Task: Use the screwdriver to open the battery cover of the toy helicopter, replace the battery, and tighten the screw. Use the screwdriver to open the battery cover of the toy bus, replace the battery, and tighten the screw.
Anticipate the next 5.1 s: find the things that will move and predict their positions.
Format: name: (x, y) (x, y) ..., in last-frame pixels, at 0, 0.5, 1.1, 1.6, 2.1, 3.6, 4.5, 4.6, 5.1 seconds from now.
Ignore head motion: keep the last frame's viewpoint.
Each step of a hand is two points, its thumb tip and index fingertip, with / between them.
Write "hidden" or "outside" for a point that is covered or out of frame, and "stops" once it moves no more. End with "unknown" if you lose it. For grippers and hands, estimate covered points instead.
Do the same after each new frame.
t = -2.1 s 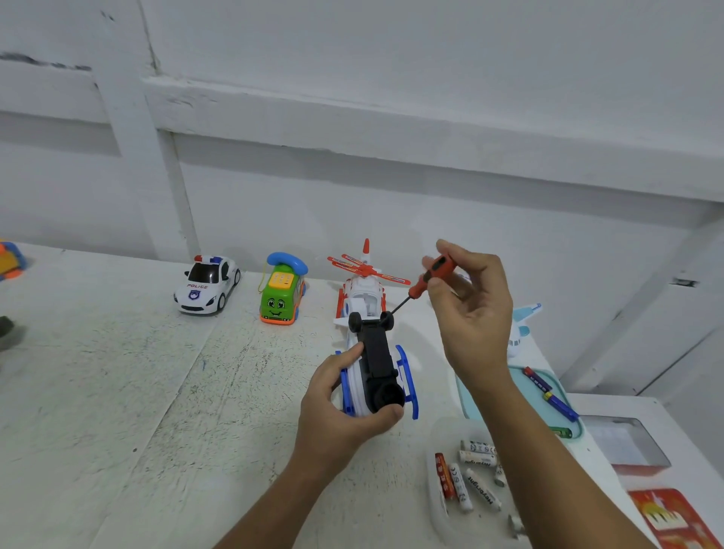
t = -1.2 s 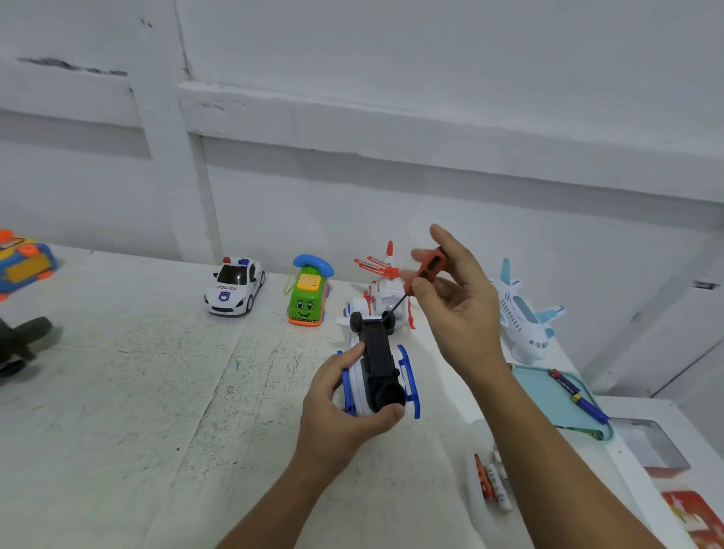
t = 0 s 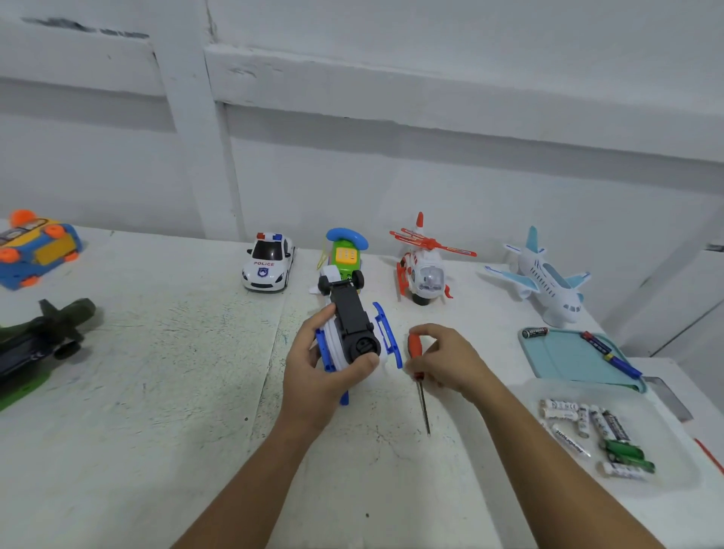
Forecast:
white and blue toy helicopter: (352, 328) (346, 332) (342, 321) (340, 299) (342, 287) (154, 234) (160, 250) (161, 250) (143, 247)
red-handled screwdriver: (419, 374) (415, 379) (427, 414) stops
left hand: (373, 362)/(341, 308) (359, 357)/(335, 307) (349, 317)/(317, 283) (342, 318)/(319, 282) (347, 327)/(344, 291) (104, 248)/(111, 212) (111, 256)/(119, 227) (110, 253)/(120, 226) (36, 232)/(43, 213)
right hand: (404, 368)/(406, 332) (400, 366)/(402, 328) (379, 334)/(368, 346) (374, 315)/(365, 311) (367, 316)/(384, 281) (99, 243)/(118, 214) (91, 262)/(123, 225) (99, 258)/(126, 222) (79, 225)/(85, 199)

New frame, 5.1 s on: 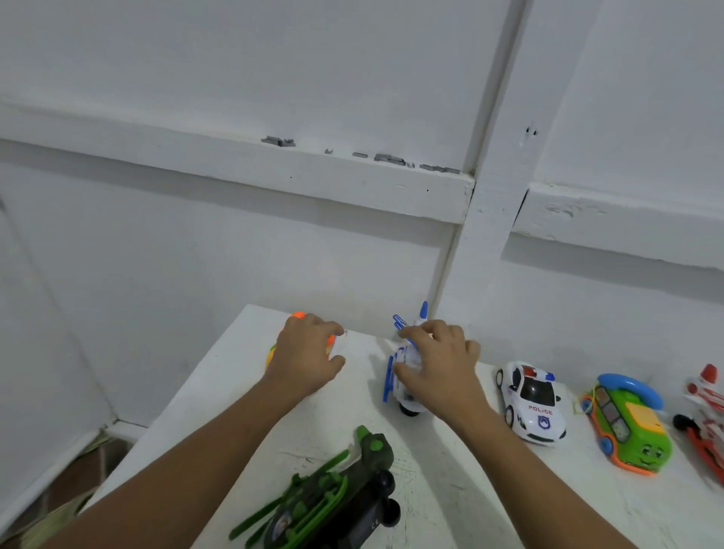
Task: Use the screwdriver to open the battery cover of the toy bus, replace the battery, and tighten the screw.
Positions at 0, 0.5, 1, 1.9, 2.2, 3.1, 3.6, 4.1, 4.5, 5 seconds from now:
yellow and blue toy bus: (299, 342) (306, 344) (339, 323) outside outside outside outside outside outside outside
yellow battery cover: hidden hidden (345, 303) outside outside outside outside outside outside outside
left hand: (343, 352)/(343, 330) (315, 364)/(306, 333) (339, 343)/(327, 294) outside outside outside outside outside outside outside
right hand: (397, 357)/(396, 327) (316, 372)/(324, 347) (356, 338)/(352, 292) outside outside outside outside outside outside outside

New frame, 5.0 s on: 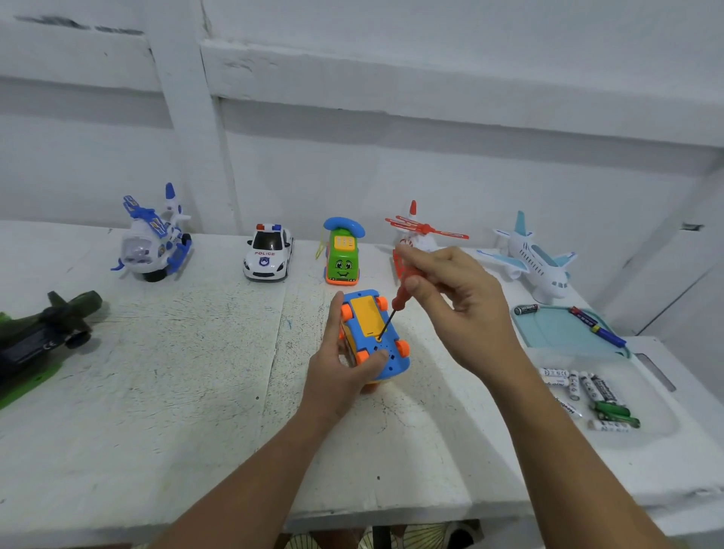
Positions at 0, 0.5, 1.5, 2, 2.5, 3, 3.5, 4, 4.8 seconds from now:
red-handled screwdriver: (402, 297) (405, 296) (402, 301) (400, 296) (437, 319) (435, 332) (435, 330) (407, 306) (460, 347)
yellow battery cover: (368, 316) (366, 316) (361, 316) (359, 315) (358, 316) (355, 316) (355, 313) (365, 316) (427, 352)
left hand: (380, 353)/(341, 294) (382, 355)/(343, 293) (361, 328)/(341, 295) (358, 331)/(333, 289) (360, 330)/(335, 292) (360, 330)/(334, 294) (358, 326)/(336, 294) (372, 330)/(341, 290) (362, 331)/(339, 289)
right hand: (413, 275)/(397, 244) (425, 273)/(403, 233) (398, 295)/(388, 267) (379, 314)/(396, 252) (415, 328)/(462, 281) (409, 332)/(463, 307) (412, 327)/(464, 299) (377, 317)/(400, 265) (435, 359)/(464, 318)

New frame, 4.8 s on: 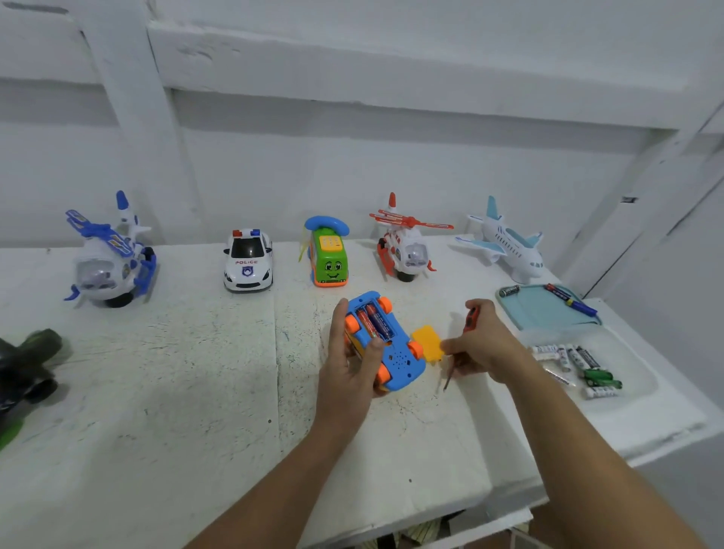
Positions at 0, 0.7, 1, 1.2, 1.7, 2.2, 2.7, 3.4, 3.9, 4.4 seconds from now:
red-handled screwdriver: (464, 337) (498, 284) (598, 248) (655, 248) (707, 260) (703, 289) (701, 285) (688, 308) (690, 315) (674, 322)
yellow and blue toy bus: (382, 342) (433, 339) (527, 315) (567, 313) (609, 323) (618, 338) (624, 339) (613, 331) (628, 329) (622, 331)
dark blue battery: (380, 323) (415, 317) (489, 293) (519, 291) (550, 299) (564, 313) (566, 314) (575, 377) stops
red battery: (369, 325) (411, 320) (494, 293) (529, 291) (566, 302) (582, 316) (584, 318) (573, 311) (579, 308) (581, 311)
left hand: (379, 338)/(350, 297) (428, 330)/(405, 289) (519, 302)/(501, 257) (557, 300)/(547, 256) (611, 313)/(596, 264) (625, 331)/(613, 280) (625, 331)/(623, 284) (623, 325)/(591, 275) (635, 324)/(601, 275) (635, 329)/(601, 276)
right hand: (444, 352)/(464, 308) (472, 297)/(502, 246) (548, 255)/(603, 208) (593, 253)/(658, 202) (636, 263)/(700, 213) (646, 290)/(700, 246) (640, 283)/(692, 247) (634, 311)/(686, 269) (623, 321)/(675, 281) (625, 324)/(664, 288)

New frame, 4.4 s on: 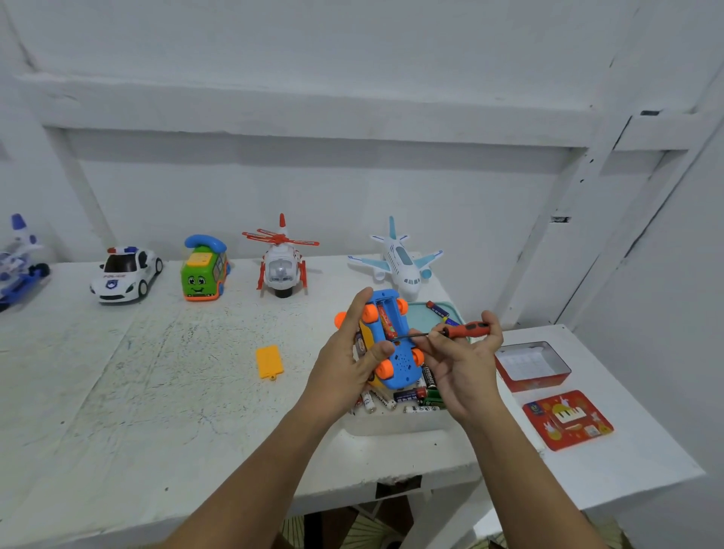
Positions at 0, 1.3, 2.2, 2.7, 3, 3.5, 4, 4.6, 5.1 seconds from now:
red-handled screwdriver: (448, 332) (396, 300) (337, 315) (339, 351) stops
yellow and blue toy bus: (388, 340) (324, 305) (295, 294) (335, 289) (345, 289) (343, 285) (327, 285) (339, 286) (351, 287)
red battery: (387, 323) (435, 409) stops
green battery: hidden hidden hidden (444, 340) (435, 337) (360, 269) (325, 273) (333, 273) (342, 274)
left hand: (396, 338)/(374, 284) (317, 300)/(290, 261) (291, 286)/(272, 252) (330, 283)/(312, 252) (340, 283)/(321, 251) (338, 281)/(320, 246) (322, 276)/(309, 246) (335, 277)/(322, 248) (340, 278)/(328, 250)
right hand: (426, 336)/(473, 300) (386, 298)/(404, 271) (331, 314)/(337, 289) (445, 338)/(427, 333) (442, 335)/(429, 336) (362, 268)/(358, 256) (331, 270)/(322, 262) (339, 274)/(335, 274) (381, 288)/(371, 275)

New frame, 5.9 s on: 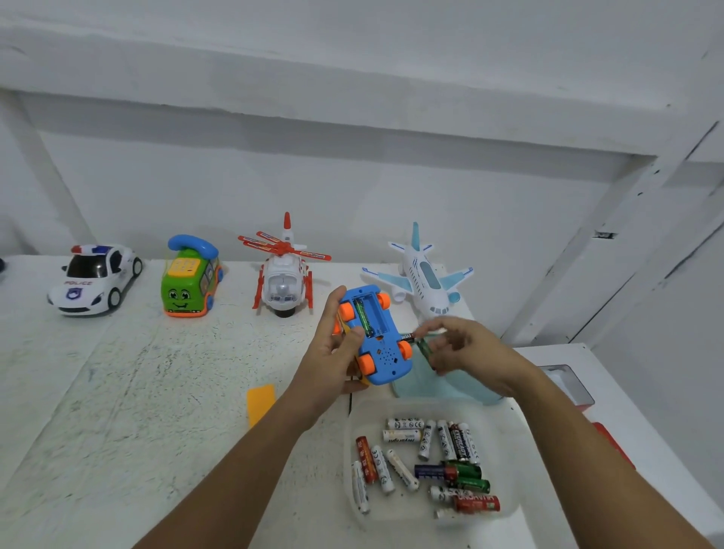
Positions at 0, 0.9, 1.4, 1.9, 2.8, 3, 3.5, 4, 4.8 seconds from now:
yellow and blue toy bus: (373, 335) (298, 339) (240, 350) (219, 360) (182, 364) (177, 365) (176, 365) (185, 365) (190, 363)
yellow battery cover: (261, 403) (261, 403) (261, 403) (261, 403) (246, 344) (185, 336) (184, 342) (183, 342) (176, 340)
green battery: (363, 317) (285, 319) (228, 327) (202, 341) (166, 345) (165, 345) hidden hidden hidden
green battery: (425, 352) (295, 307) (246, 320) (208, 337) (171, 341) (167, 341) hidden hidden hidden
left hand: (361, 324)/(349, 284) (283, 322)/(268, 278) (235, 334)/(214, 286) (201, 348)/(189, 304) (163, 353)/(160, 307) (166, 354)/(159, 308) (167, 355)/(156, 310) (172, 351)/(164, 307) (187, 349)/(166, 304)
right hand: (435, 366)/(417, 339) (298, 303)/(297, 290) (252, 313)/(251, 300) (230, 333)/(225, 308) (247, 357)/(256, 334) (194, 348)/(201, 318) (183, 352)/(200, 318) (200, 345)/(194, 324) (202, 345)/(191, 324)

